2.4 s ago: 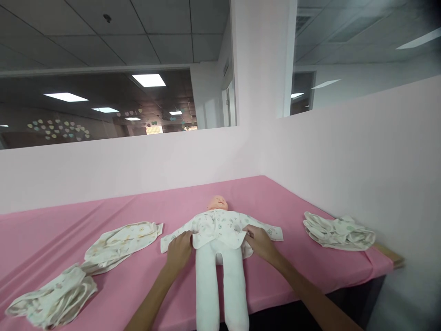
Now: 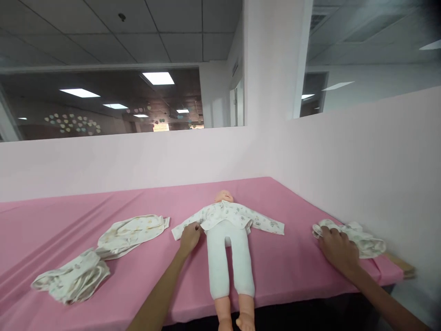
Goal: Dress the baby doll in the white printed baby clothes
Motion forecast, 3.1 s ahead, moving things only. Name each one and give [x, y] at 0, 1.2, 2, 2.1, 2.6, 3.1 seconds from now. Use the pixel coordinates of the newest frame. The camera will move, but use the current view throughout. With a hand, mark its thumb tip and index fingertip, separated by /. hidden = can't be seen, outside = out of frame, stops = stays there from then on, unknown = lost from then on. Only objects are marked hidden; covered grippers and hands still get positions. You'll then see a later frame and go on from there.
white printed baby pants: [353, 238] [233, 225] [248, 226] [254, 218] [271, 218] [264, 229]
left hand: [199, 229]/[199, 234] [196, 203]/[196, 208] [207, 210]/[211, 214] [192, 194]/[197, 200] [258, 222]/[254, 218] [240, 189]/[236, 197]
right hand: [322, 235]/[320, 235] [290, 212]/[287, 206] [260, 196]/[256, 197] [268, 182]/[266, 183] [266, 177]/[261, 175] [281, 209]/[275, 208]

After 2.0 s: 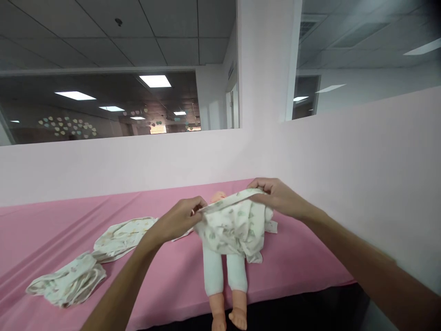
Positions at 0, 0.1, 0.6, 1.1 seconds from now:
white printed baby pants: [234, 223] [241, 216] [256, 216] [250, 226]
left hand: [200, 210]/[204, 214] [186, 196]/[191, 201] [248, 220]/[245, 217] [230, 190]/[228, 198]
right hand: [249, 196]/[246, 197] [257, 183]/[255, 184] [255, 178]/[251, 176] [269, 208]/[265, 207]

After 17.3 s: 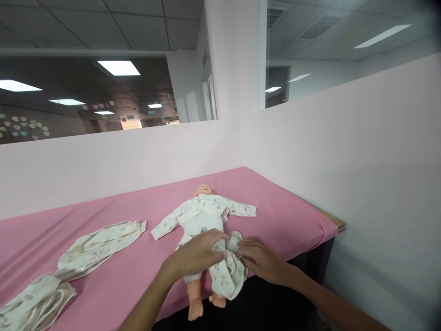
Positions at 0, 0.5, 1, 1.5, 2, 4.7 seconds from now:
white printed baby pants: [224, 264] [229, 261] [231, 263] [230, 253] [222, 239] [210, 246]
left hand: [224, 252]/[232, 245] [212, 264]/[219, 253] [225, 273]/[222, 273] [220, 233]/[219, 242] [208, 205]/[206, 214] unknown
right hand: [241, 260]/[239, 266] [241, 227]/[248, 235] [256, 288]/[243, 256] [251, 244]/[245, 244] [239, 225]/[236, 218] [205, 269]/[199, 254]

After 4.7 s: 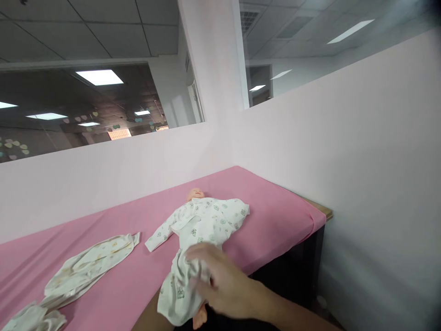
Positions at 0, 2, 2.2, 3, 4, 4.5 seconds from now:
white printed baby pants: [200, 253] [203, 270] [212, 256] [217, 276] [207, 294] [222, 287]
right hand: [196, 277]/[189, 262] [215, 259]/[213, 259] [225, 235]/[224, 236] [211, 253]/[213, 267] [199, 282]/[197, 283] [231, 262]/[222, 268]

